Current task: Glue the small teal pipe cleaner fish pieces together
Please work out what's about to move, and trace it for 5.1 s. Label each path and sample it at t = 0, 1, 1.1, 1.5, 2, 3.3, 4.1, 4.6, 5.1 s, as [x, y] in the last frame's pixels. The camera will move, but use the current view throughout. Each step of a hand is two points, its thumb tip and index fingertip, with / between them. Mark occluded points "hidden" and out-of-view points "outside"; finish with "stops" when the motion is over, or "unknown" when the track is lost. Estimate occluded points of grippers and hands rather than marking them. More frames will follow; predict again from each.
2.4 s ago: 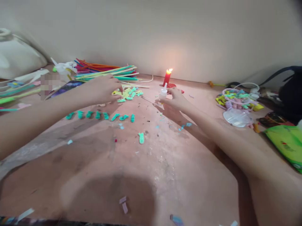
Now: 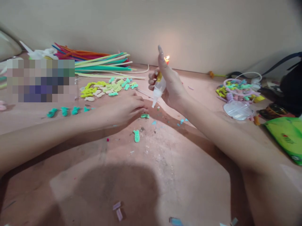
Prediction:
small glue bottle with yellow label: [159, 87] [144, 94] [146, 92] [154, 82] [152, 93] [150, 98] stops
right hand: [148, 49]/[157, 73] [131, 55]/[144, 97] unknown

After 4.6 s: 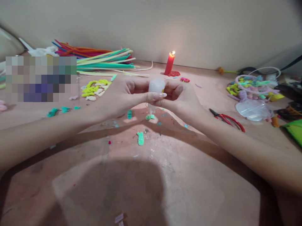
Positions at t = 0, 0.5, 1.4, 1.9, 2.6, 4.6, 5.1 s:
small glue bottle with yellow label: [156, 94] [156, 94] [156, 94] [156, 93] [162, 75] [155, 80] [155, 80]
mint teal pipe cleaner fish: [150, 117] [150, 117] [150, 116] [151, 115] [152, 115] [155, 117] [169, 143]
left hand: [165, 97]/[162, 101] [151, 111]/[148, 105] unknown
right hand: [145, 102]/[150, 95] [142, 102]/[149, 95] [143, 102]/[149, 95] [143, 99]/[150, 94] [155, 83]/[156, 70] [157, 109]/[163, 127] [165, 137]/[168, 149]

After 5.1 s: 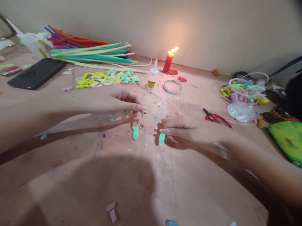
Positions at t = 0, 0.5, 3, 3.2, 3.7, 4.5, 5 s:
mint teal pipe cleaner fish: [162, 137] [149, 138] [158, 133] stops
left hand: [143, 107]/[136, 116] [145, 208]/[155, 196] [150, 205]/[169, 183] [157, 198]/[171, 178] [164, 192]/[177, 168] [162, 183]/[178, 169] [160, 182]/[176, 169]
right hand: [159, 132]/[161, 144] [153, 131]/[157, 136] [163, 133]/[169, 141] [164, 133]/[169, 141] [164, 124]/[162, 120] [156, 122]/[162, 128] [157, 125]/[164, 131]

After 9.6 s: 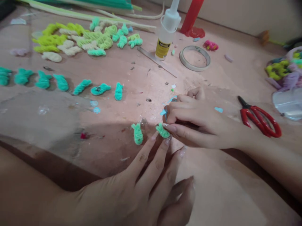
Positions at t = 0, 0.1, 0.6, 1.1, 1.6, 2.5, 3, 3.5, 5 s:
mint teal pipe cleaner fish: [163, 131] [162, 131] [162, 130] [161, 130] [161, 129] [161, 129] [161, 129] [161, 129] [160, 123]

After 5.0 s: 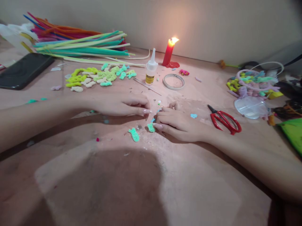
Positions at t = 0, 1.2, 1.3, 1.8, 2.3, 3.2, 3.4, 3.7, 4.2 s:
mint teal pipe cleaner fish: [151, 127] [151, 121] [152, 123] [151, 123] [151, 124] [149, 113] [144, 115] stops
right hand: [154, 126]/[159, 133] [153, 119]/[155, 125] [154, 118]/[154, 125] [154, 118]/[155, 125] [153, 117]/[154, 123] [157, 104]/[152, 107] [155, 108]/[148, 105] [142, 103]/[140, 107] [147, 82]/[156, 98]

